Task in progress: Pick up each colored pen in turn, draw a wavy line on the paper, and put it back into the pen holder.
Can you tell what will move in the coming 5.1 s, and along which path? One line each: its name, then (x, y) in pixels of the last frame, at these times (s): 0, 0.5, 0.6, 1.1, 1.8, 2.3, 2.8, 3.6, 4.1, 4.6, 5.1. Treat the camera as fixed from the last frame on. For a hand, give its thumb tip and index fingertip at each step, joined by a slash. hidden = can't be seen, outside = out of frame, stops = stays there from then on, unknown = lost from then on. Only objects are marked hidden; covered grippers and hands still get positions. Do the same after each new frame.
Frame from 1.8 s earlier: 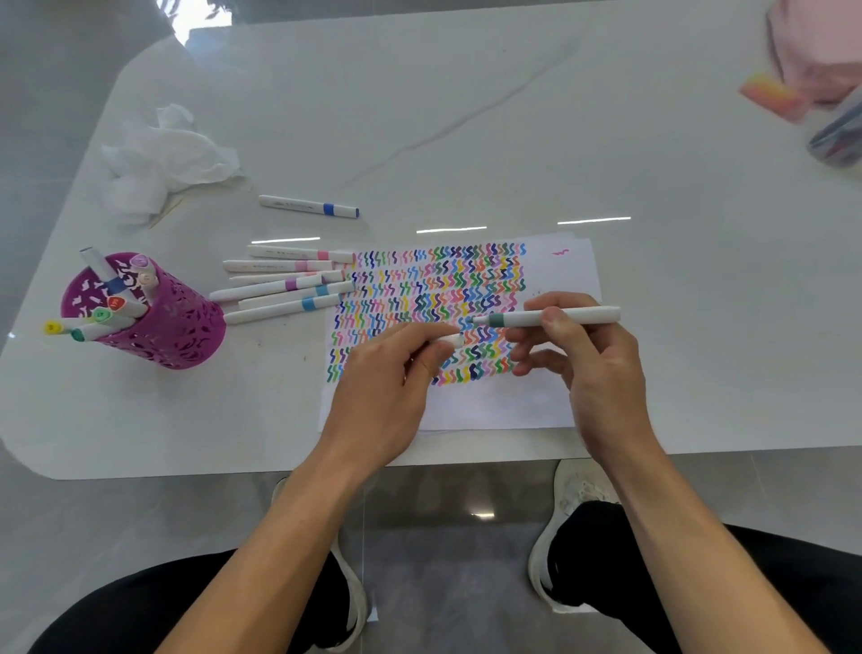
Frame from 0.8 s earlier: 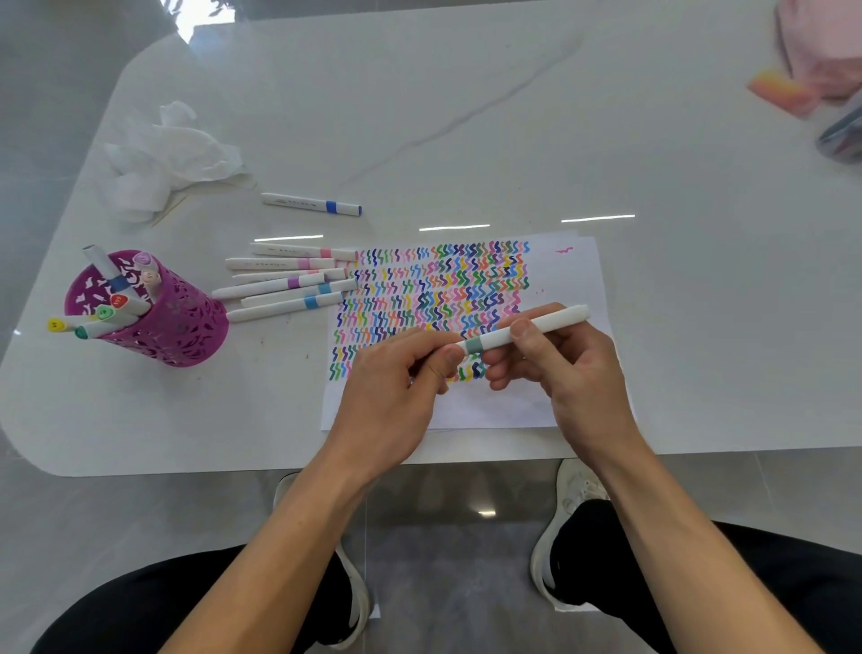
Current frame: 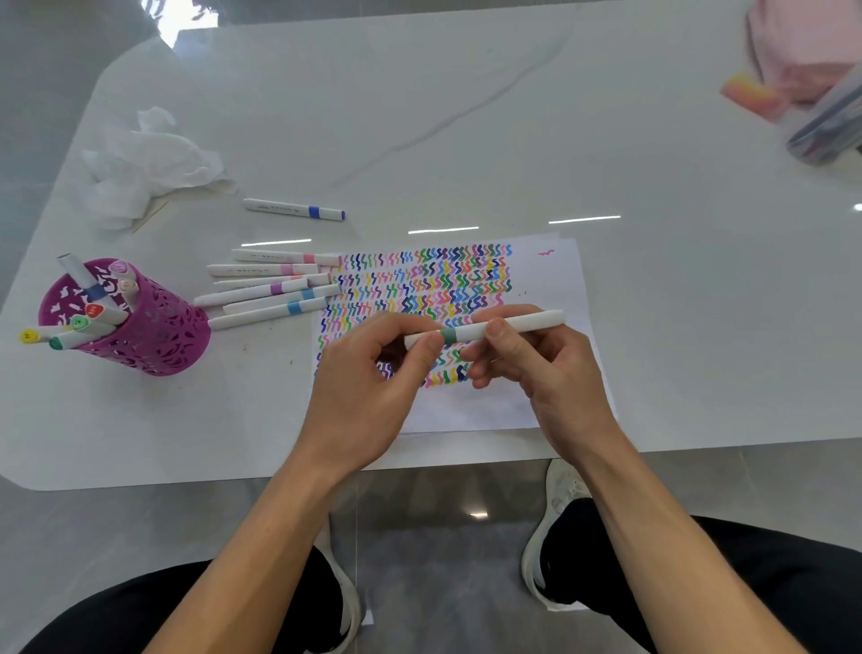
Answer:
white marker with gray-green band: (486, 329) (334, 291) (288, 285) (56, 273) (112, 291) (107, 307) (102, 323) stops
white marker with sky-blue band: (268, 314) (268, 314) (268, 314) (268, 314) (268, 314) (268, 314) (266, 312) (293, 334) (346, 311) (437, 358) (468, 363)
left hand: (436, 335)/(443, 332) (324, 278)/(311, 265) (266, 259)/(248, 249) outside (107, 286)/(97, 260) (197, 297)/(192, 262) (291, 324)/(296, 298) (300, 333)/(296, 316) (346, 312)/(347, 291) (411, 355)/(404, 320) (435, 362)/(438, 354)
right hand: (491, 322)/(477, 320) (516, 319)/(521, 303) (519, 317)/(522, 304) (514, 319)/(513, 309) (505, 322)/(503, 312) (506, 322)/(505, 314) (518, 320)/(514, 312) (516, 323)/(513, 314) (496, 334)/(491, 329) (425, 374)/(432, 356) (462, 375)/(460, 351)

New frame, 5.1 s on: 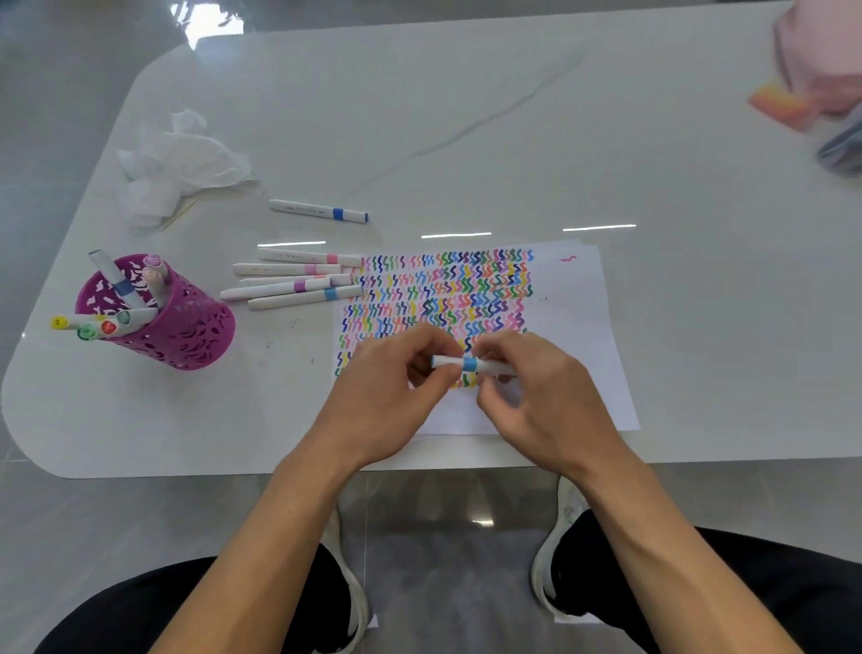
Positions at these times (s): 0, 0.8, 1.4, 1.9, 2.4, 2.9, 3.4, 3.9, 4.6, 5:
white marker with sky-blue band: (489, 367) (499, 378) (551, 343) (544, 344) (596, 339) (588, 366) (582, 366) (584, 369) (598, 361) (577, 339)
left hand: (456, 365)/(459, 357) (457, 368)/(469, 353) (451, 344)/(450, 331) (451, 346)/(450, 334) (451, 350)/(450, 338) (447, 350)/(450, 341) (446, 351)/(449, 340) (444, 352)/(449, 341) (446, 349)/(447, 336) (447, 340)/(458, 322)
right hand: (482, 379)/(480, 354) (464, 376)/(482, 382) (538, 343)/(543, 324) (536, 352)/(542, 322) (563, 330)/(562, 329) (550, 349)/(552, 350) (541, 347)/(546, 351) (542, 353)/(547, 358) (557, 338)/(577, 328) (546, 334)/(541, 314)

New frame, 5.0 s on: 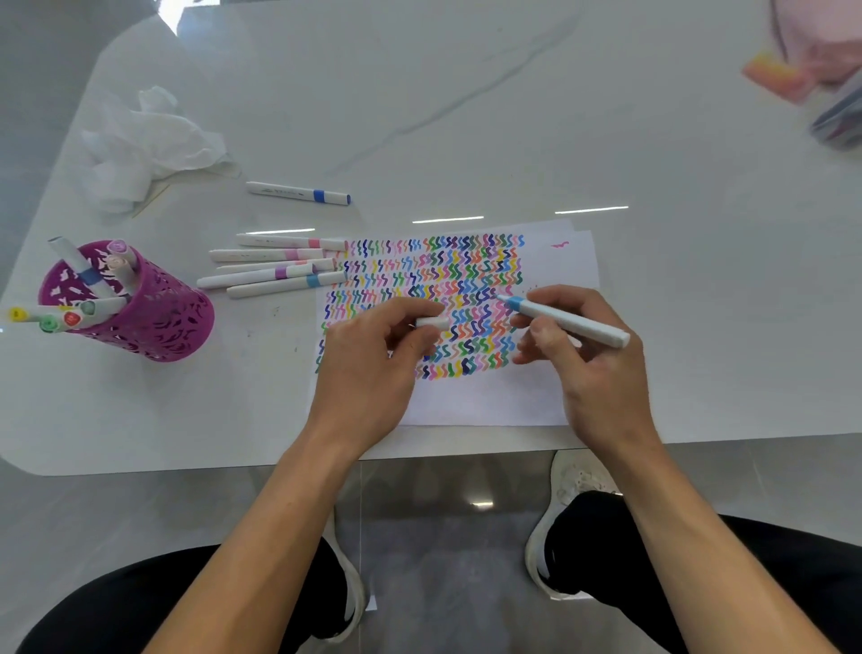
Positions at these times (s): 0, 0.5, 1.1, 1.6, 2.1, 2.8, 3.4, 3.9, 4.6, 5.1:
white marker with sky-blue band: (567, 321) (538, 327) (531, 325) (524, 321) (365, 293) (17, 271) (99, 290) (116, 294) stops
left hand: (434, 325)/(444, 306) (445, 331)/(462, 318) (453, 338)/(474, 319) (455, 331)/(469, 318) (343, 268)/(336, 261) outside (118, 286)/(104, 253) (153, 283)/(112, 235) (317, 305)/(310, 272) (309, 301)/(307, 279)
right hand: (536, 316)/(530, 296) (518, 320)/(502, 316) (513, 325)/(502, 326) (505, 323)/(490, 325) (534, 301)/(537, 293) (535, 303)/(532, 298) (536, 303)/(532, 297) (537, 300)/(530, 299) (550, 295)/(529, 302) (548, 295)/(528, 302)

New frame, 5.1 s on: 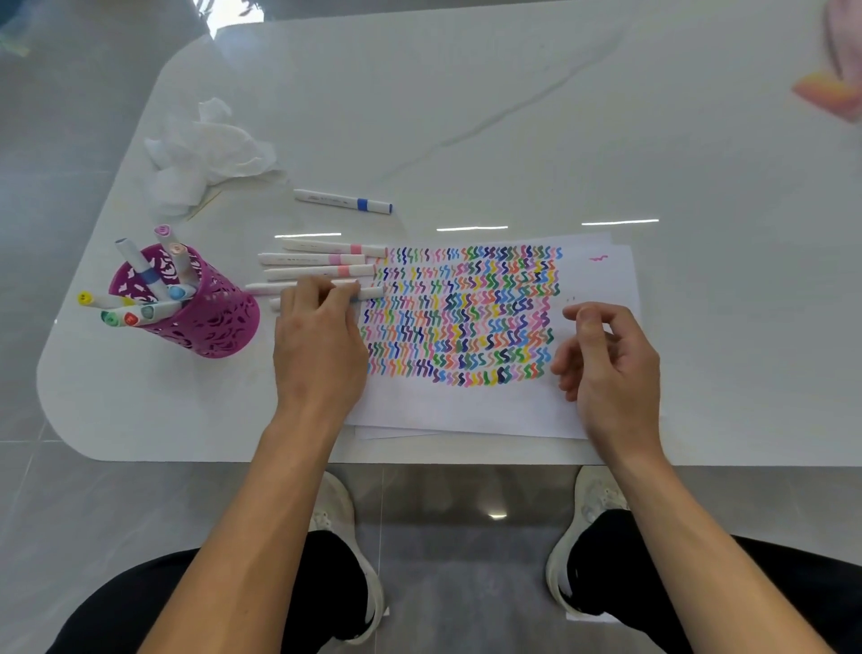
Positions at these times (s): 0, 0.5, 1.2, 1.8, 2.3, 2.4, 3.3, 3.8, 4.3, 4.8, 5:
white marker with light blue band: (327, 298) (349, 319) (466, 332) (568, 369) (570, 368) (570, 370) (611, 327) (596, 357) (628, 384) (621, 388) (620, 392)
left hand: (351, 305)/(349, 284) (358, 315)/(351, 303) (462, 312)/(475, 265) (520, 345)/(522, 338) (518, 347)/(531, 340) (516, 348)/(530, 343) (492, 321)/(497, 314) (496, 328)/(501, 320) (493, 337)/(497, 330) stops
right hand: (588, 308)/(567, 315) (602, 307)/(570, 312) (605, 307)/(577, 315) (521, 365)/(516, 349) (525, 362)/(527, 361) (528, 362)/(527, 361) (591, 334)/(601, 322) (559, 363)/(569, 329) (577, 365)/(596, 375) (572, 363)/(593, 377) (569, 368)/(591, 379)

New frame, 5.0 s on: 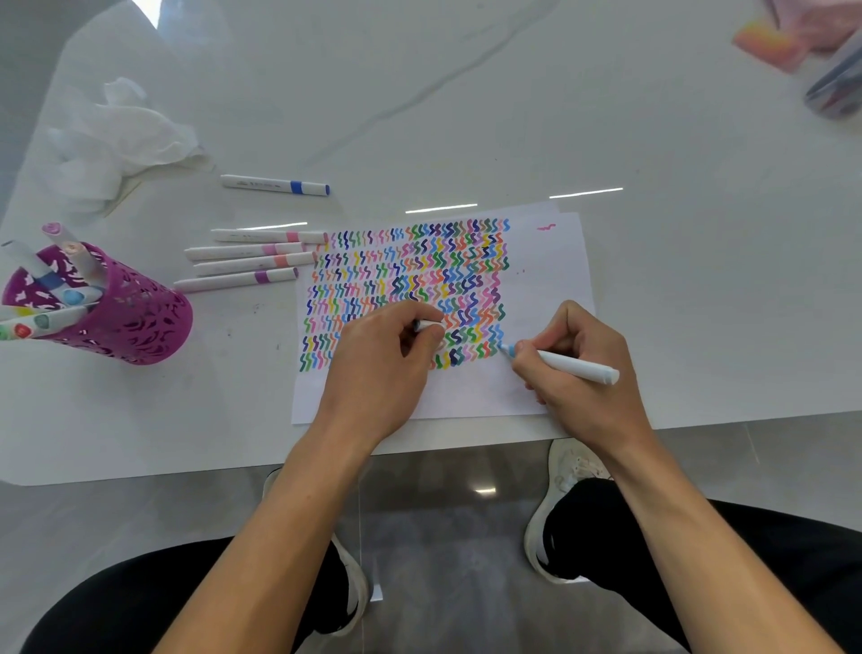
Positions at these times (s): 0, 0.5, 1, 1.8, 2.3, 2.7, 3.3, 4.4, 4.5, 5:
white marker with light blue band: (562, 364) (563, 369) (560, 317) (512, 319) (516, 319) (514, 316) (293, 270) (72, 279) (83, 287) (95, 280)
left hand: (437, 320)/(440, 310) (435, 322)/(440, 317) (437, 324)/(442, 306) (429, 334)/(450, 329) (432, 332)/(452, 322) (434, 327)/(450, 317) (261, 244)/(256, 245) (61, 271)/(46, 232) (77, 276)/(64, 243) (97, 279)/(75, 251)
right hand: (516, 343)/(539, 353) (517, 353)/(542, 361) (510, 313)/(511, 303) (485, 311)/(482, 312) (491, 312)/(491, 322) (486, 309)/(482, 316) (484, 299)/(473, 292) (497, 302)/(479, 306) (494, 304)/(477, 307) (491, 305)/(474, 306)

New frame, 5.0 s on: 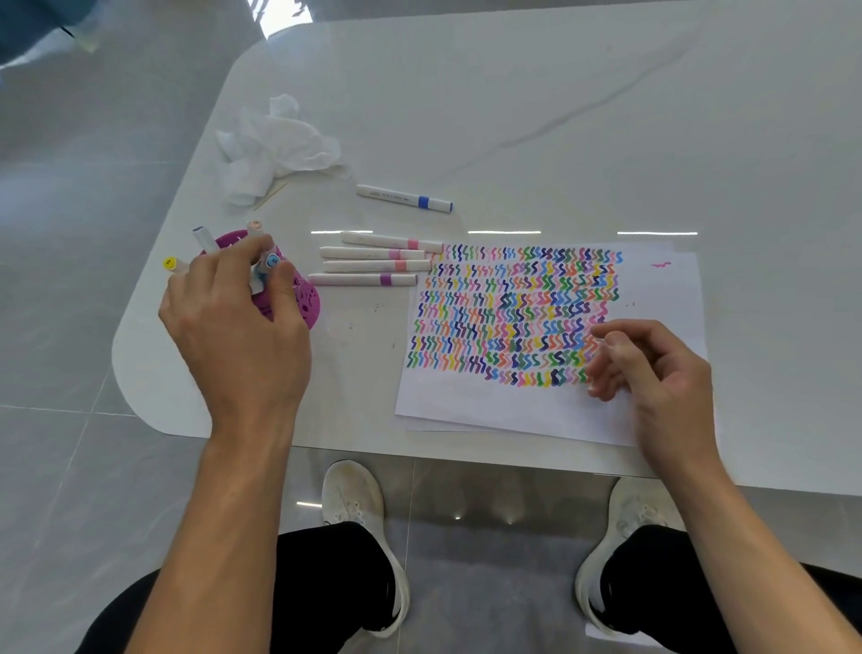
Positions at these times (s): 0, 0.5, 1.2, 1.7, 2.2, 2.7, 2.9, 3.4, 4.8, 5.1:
white marker with purple band: (362, 281) (362, 281) (360, 277) (361, 299) (431, 283) (521, 306) (563, 324) (586, 360) (612, 376) (638, 372)
left hand: (282, 265)/(265, 239) (357, 266)/(351, 227) (405, 318)/(405, 268) (397, 314)/(397, 291) (450, 278)/(452, 265) (505, 286)/(521, 250) (528, 309)/(535, 278) (556, 352)/(559, 331) (553, 349)/(563, 343) (544, 328)/(549, 321)
right hand: (617, 335)/(592, 333) (622, 335)/(598, 333) (640, 332)/(618, 329) (635, 339)/(618, 331) (630, 345)/(614, 332) (614, 342)/(611, 329) (585, 345)/(596, 306) (568, 369)/(581, 360) (574, 362)/(639, 405) (592, 351)/(609, 373)

